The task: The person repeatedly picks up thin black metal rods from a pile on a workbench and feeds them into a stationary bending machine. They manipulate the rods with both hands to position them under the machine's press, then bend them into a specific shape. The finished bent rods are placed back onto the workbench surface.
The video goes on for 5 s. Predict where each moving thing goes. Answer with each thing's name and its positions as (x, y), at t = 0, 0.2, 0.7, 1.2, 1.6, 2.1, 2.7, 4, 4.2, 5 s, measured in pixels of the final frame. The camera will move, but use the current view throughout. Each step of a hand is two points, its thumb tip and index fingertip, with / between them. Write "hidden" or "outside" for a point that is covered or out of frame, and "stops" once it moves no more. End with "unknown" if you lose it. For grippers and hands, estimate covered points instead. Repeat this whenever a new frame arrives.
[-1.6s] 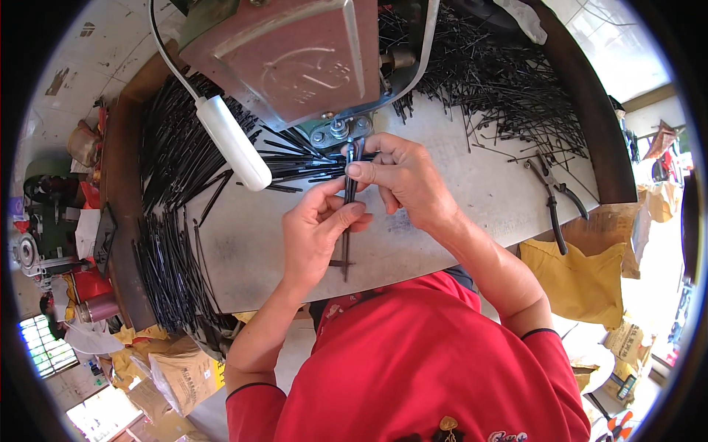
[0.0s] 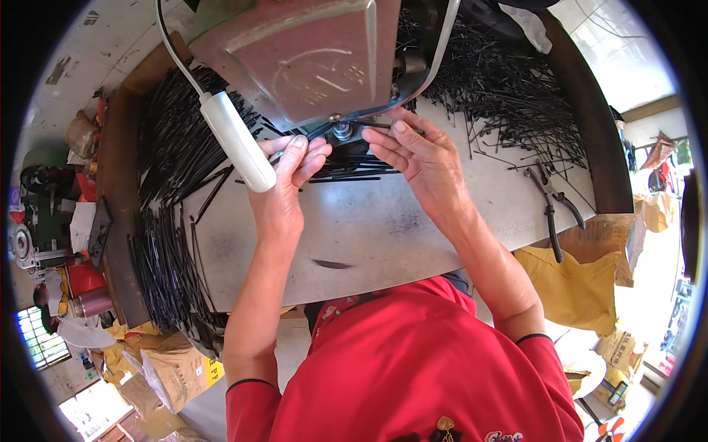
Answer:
hinged black metal rod assembly: (335, 123) (336, 123) (338, 121) (289, 143) (277, 206) (270, 209) (274, 212) (285, 210) (283, 209) (314, 210)
thin black metal rod: hidden hidden hidden hidden hidden hidden hidden hidden (574, 169) (445, 220)
left hand: (298, 140)/(295, 142) (304, 138)/(296, 138) (303, 135)/(291, 134) (254, 141)/(265, 134) (255, 147)/(263, 138) (250, 156)/(257, 146) (254, 158)/(260, 148) (266, 155)/(272, 145) (266, 155)/(272, 144) (303, 151)/(304, 145)
right hand: (403, 122)/(388, 114) (405, 121)/(389, 114) (402, 103)/(388, 106) (447, 153)/(440, 146) (542, 169)/(538, 162) (565, 178)/(566, 172) (580, 177)/(581, 175) (579, 170)/(580, 166) (595, 179)/(588, 179) (435, 167)/(428, 168)

